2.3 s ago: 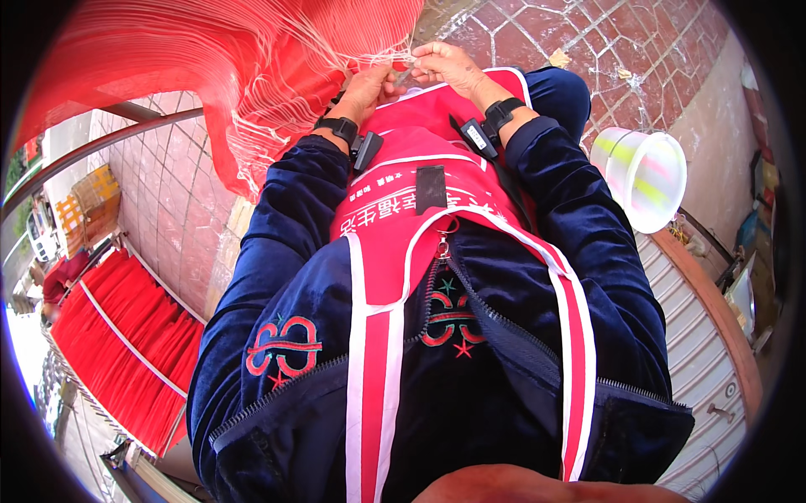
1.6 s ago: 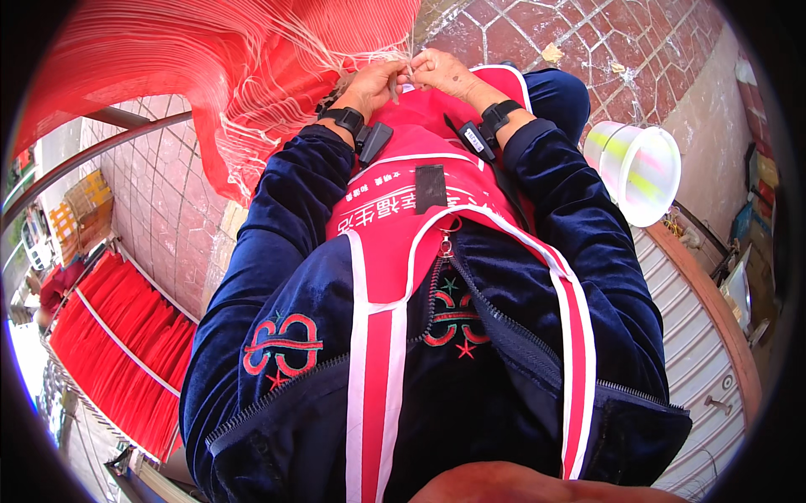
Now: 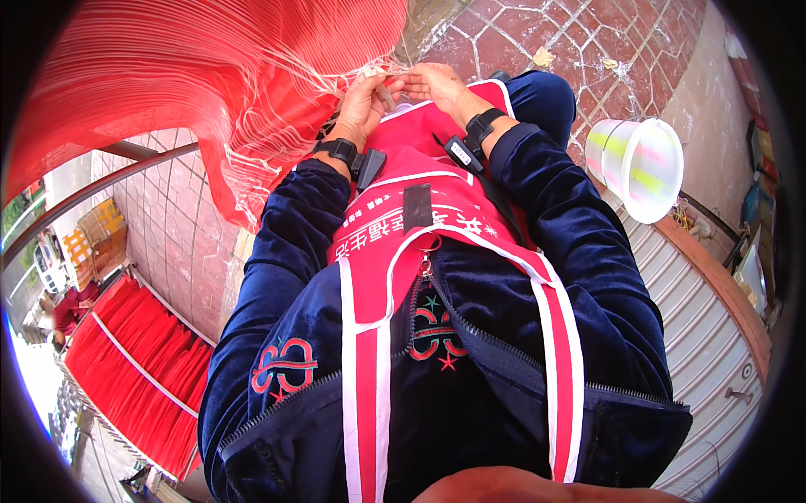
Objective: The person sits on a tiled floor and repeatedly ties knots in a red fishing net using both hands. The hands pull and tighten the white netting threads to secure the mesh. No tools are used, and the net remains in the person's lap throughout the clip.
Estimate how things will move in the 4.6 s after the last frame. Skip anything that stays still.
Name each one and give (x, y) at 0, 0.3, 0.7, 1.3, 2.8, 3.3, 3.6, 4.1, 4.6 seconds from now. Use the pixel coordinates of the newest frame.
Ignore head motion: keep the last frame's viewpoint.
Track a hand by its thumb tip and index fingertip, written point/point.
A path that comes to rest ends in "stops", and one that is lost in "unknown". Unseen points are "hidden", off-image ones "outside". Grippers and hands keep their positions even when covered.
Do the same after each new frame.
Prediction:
left hand: (381, 76)/(387, 74) (381, 76)/(389, 76) (385, 79)/(388, 80) (394, 84)/(401, 89) (381, 90)/(385, 89) (372, 96)/(384, 85) (371, 99)/(378, 93) (374, 92)/(373, 93) (383, 82)/(379, 97)

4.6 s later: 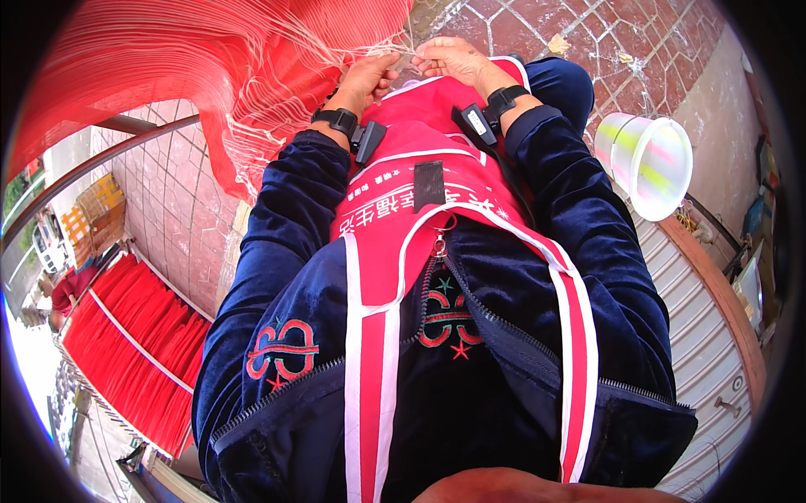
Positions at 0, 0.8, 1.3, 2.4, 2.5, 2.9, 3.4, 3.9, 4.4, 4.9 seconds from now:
left hand: (396, 55)/(391, 70) (406, 56)/(397, 59) (407, 57)/(396, 60) (397, 74)/(397, 70) (389, 77)/(387, 70) (386, 63)/(384, 66) (406, 48)/(398, 48) (405, 50)/(397, 49) (398, 54)/(389, 51) (376, 55)/(370, 56)
right hand: (421, 51)/(417, 53) (419, 61)/(416, 57) (416, 51)/(410, 54) (428, 34)/(424, 37) (428, 35)/(425, 38) (422, 45)/(418, 50) (418, 50)/(413, 52) (415, 45)/(408, 48) (424, 31)/(419, 33) (441, 21)/(436, 21)

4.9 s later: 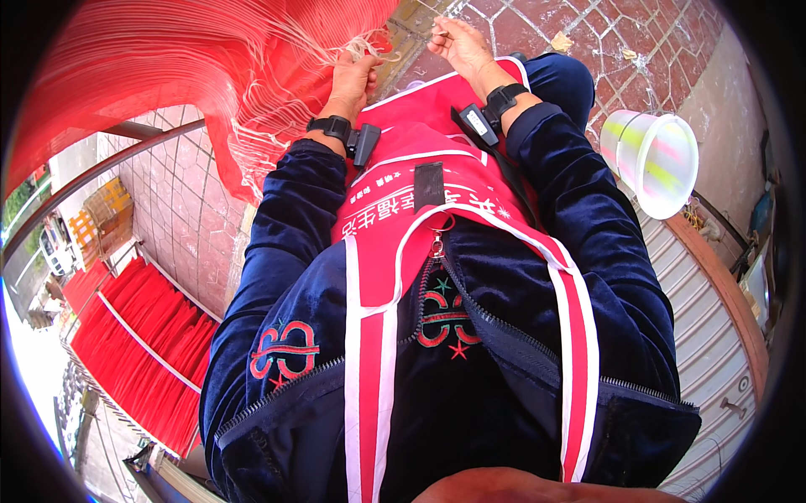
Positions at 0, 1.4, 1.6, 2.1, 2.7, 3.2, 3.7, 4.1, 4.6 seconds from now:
right hand: (441, 21)/(436, 22) (432, 43)/(439, 38) (438, 48)/(446, 46) (454, 55)/(456, 65) (472, 46)/(471, 46) (466, 31)/(470, 26) (469, 24)/(470, 31) (471, 24)/(472, 36) (459, 34)/(476, 26)

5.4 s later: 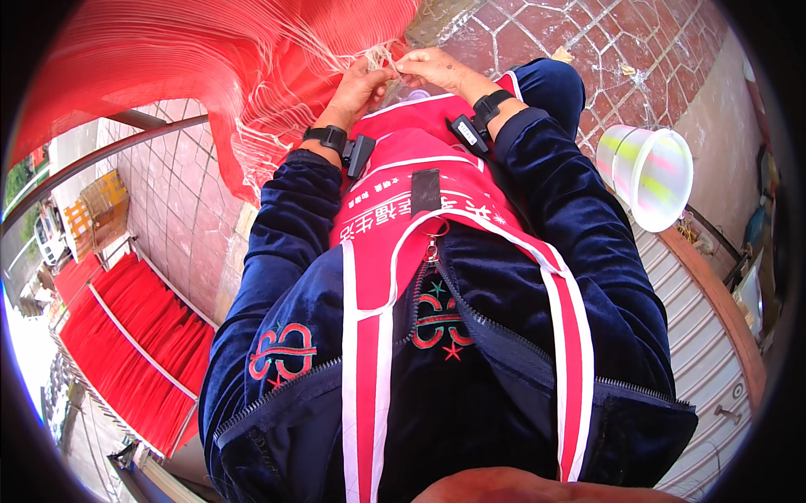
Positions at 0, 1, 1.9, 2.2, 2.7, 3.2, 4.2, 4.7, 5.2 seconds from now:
left hand: (390, 73)/(387, 72) (392, 64)/(387, 61) (398, 64)/(391, 61) (398, 67)/(391, 62) (389, 78)/(385, 72) (368, 78)/(369, 76) (380, 65)/(392, 66) (365, 52)/(392, 59) (380, 54)/(401, 60)
right hand: (397, 64)/(395, 71) (400, 67)/(398, 69) (399, 64)/(401, 68) (398, 63)/(399, 67) (411, 46)/(409, 52) (417, 47)/(417, 42) (394, 65)/(397, 64) (415, 61)/(419, 60) (397, 64)/(397, 69)

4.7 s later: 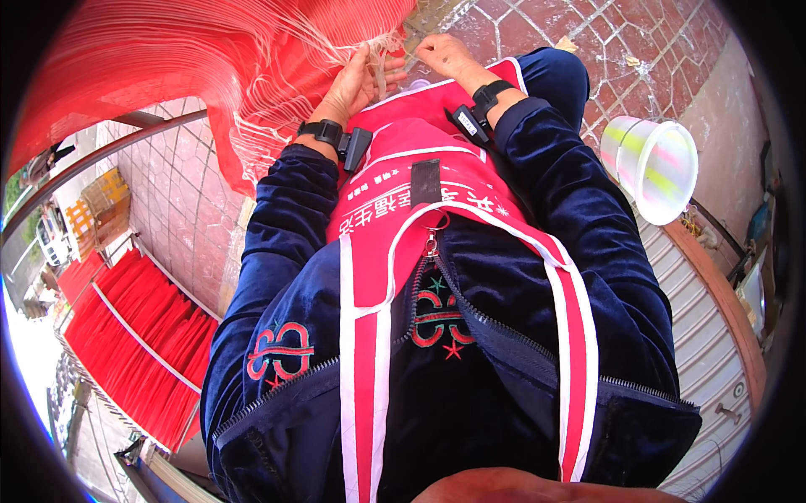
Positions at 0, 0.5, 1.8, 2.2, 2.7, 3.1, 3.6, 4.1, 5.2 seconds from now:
left hand: (365, 43)/(393, 49) (381, 45)/(403, 51) (374, 52)/(380, 49) (376, 52)/(381, 48) (373, 55)/(378, 51) (382, 58)/(390, 58) (391, 63)/(398, 63) (382, 60)/(390, 57) (380, 55)/(387, 50)
right hand: (417, 51)/(421, 51) (398, 54)/(398, 59) (423, 34)/(416, 37) (421, 29)/(413, 35) (426, 36)/(424, 41) (429, 41)/(435, 38) (400, 53)/(397, 57) (411, 45)/(402, 50) (424, 40)/(419, 55)

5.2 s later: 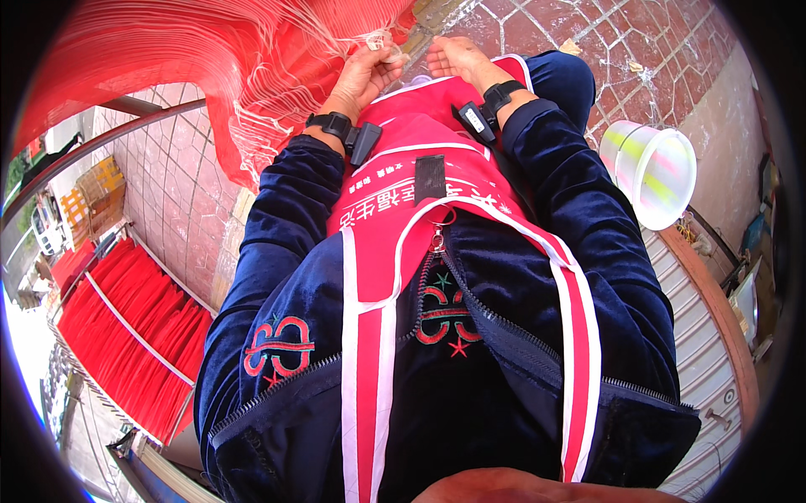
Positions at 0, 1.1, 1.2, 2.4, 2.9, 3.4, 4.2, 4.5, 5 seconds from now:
red fishing net with white threads: (256, 54) (256, 62) (258, 58) (253, 62) (254, 67) (254, 61) (261, 71) (259, 69) (254, 47)
left hand: (385, 49)/(393, 44) (390, 49)/(391, 36) (389, 46)/(390, 32) (384, 48)/(385, 38) (379, 46)/(379, 34) (372, 50)/(374, 35) (372, 44)/(373, 27) (358, 38)/(370, 35) (368, 53)/(378, 52)
right hand: (430, 36)/(424, 50) (401, 44)/(402, 53) (397, 42)/(400, 53) (398, 45)/(397, 50) (393, 42)/(392, 45) (386, 42)/(387, 46) (385, 38)/(387, 42) (387, 47)/(387, 56) (374, 41)/(373, 48)

